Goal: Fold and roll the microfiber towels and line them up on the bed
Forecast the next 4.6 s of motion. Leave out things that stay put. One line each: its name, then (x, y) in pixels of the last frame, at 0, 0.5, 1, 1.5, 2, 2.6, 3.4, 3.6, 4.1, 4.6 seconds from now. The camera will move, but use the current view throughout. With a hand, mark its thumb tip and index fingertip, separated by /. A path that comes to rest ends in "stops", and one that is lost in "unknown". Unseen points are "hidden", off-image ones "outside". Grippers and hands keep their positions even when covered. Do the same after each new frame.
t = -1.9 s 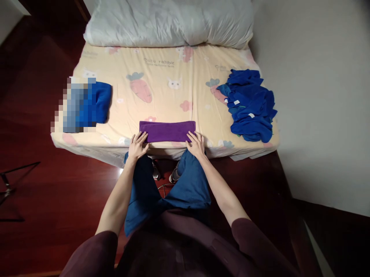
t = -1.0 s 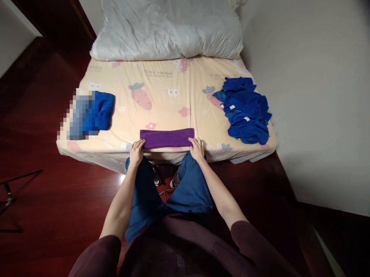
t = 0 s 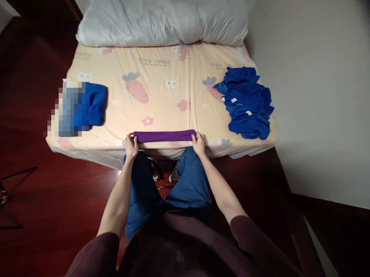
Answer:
purple microfiber towel: (165, 136) (165, 136) (166, 135) (165, 135) (161, 135) (160, 137) (145, 120) (123, 109) (90, 108) (89, 103)
left hand: (136, 137)/(134, 133) (136, 136)/(135, 133) (145, 142)/(146, 132) (158, 144)/(160, 132) (143, 146)/(136, 135) (147, 139)/(145, 141) (125, 106)/(123, 103) (93, 90)/(98, 88) (58, 92)/(53, 89) (50, 90)/(43, 80)
right hand: (193, 135)/(192, 134) (193, 134)/(194, 132) (189, 138)/(187, 130) (176, 142)/(172, 133) (186, 137)/(187, 130) (182, 138)/(178, 131) (161, 136)/(158, 130) (131, 134)/(131, 126) (85, 131)/(91, 125) (88, 129)/(103, 108)

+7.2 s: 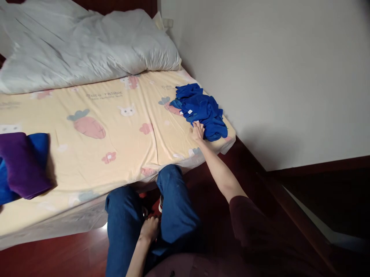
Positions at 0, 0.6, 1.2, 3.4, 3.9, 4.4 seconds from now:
blue microfiber towel: (210, 128) (171, 160) (168, 197) outside (129, 276) (115, 245)
left hand: (156, 222)/(160, 219) (148, 218)/(149, 206) (140, 234)/(146, 223) unknown
right hand: (194, 127)/(195, 122) (148, 218)/(142, 213) outside (222, 259)/(222, 262) (220, 265)/(221, 268) (213, 183)/(212, 176)

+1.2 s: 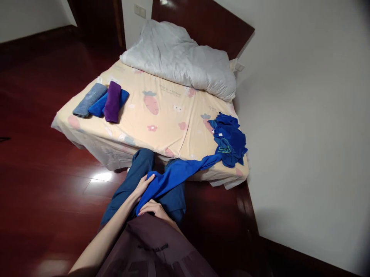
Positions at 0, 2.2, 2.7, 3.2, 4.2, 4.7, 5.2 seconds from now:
blue microfiber towel: (173, 175) (114, 210) (118, 204) (125, 179) (165, 159) (176, 119) (172, 120)
right hand: (143, 215)/(138, 214) (191, 234)/(189, 236) (188, 234)/(187, 237) (218, 175)/(217, 174) (244, 162)/(241, 161) (234, 123)/(235, 123) (214, 138)/(215, 138)

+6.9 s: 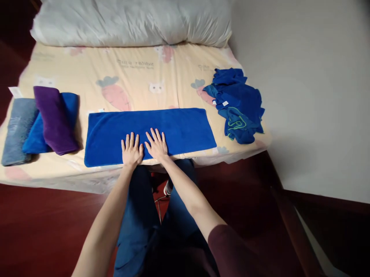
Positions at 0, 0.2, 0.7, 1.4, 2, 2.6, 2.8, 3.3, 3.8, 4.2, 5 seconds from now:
left hand: (143, 145)/(139, 134) (142, 146)/(139, 135) (110, 152)/(100, 141) (159, 138)/(158, 127) (116, 124)/(110, 116) (109, 120)/(98, 112) (111, 122)/(100, 110) (107, 154)/(99, 142) (120, 165)/(113, 153) (152, 190)/(155, 182) (160, 173)/(158, 160)
right hand: (146, 143)/(146, 132) (147, 143)/(147, 132) (198, 136)/(201, 128) (157, 138)/(156, 127) (172, 119)/(173, 109) (196, 114)/(196, 105) (198, 114)/(199, 105) (203, 143)/(203, 131) (195, 148)/(197, 136) (180, 185)/(181, 172) (168, 188)/(169, 172)

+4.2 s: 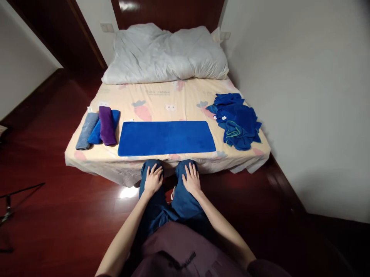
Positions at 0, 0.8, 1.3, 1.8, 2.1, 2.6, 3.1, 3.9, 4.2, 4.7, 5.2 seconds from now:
left hand: (162, 175)/(165, 171) (169, 164)/(168, 154) (171, 163)/(168, 152) stops
right hand: (184, 175)/(185, 166) (174, 175)/(176, 164) unknown

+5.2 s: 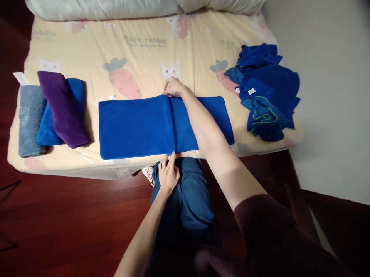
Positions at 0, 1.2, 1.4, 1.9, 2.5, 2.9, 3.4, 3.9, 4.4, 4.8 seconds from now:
blue microfiber towel: (171, 126) hidden hidden hidden (216, 249) (164, 121) (166, 130) (170, 133) (171, 129) (171, 128)

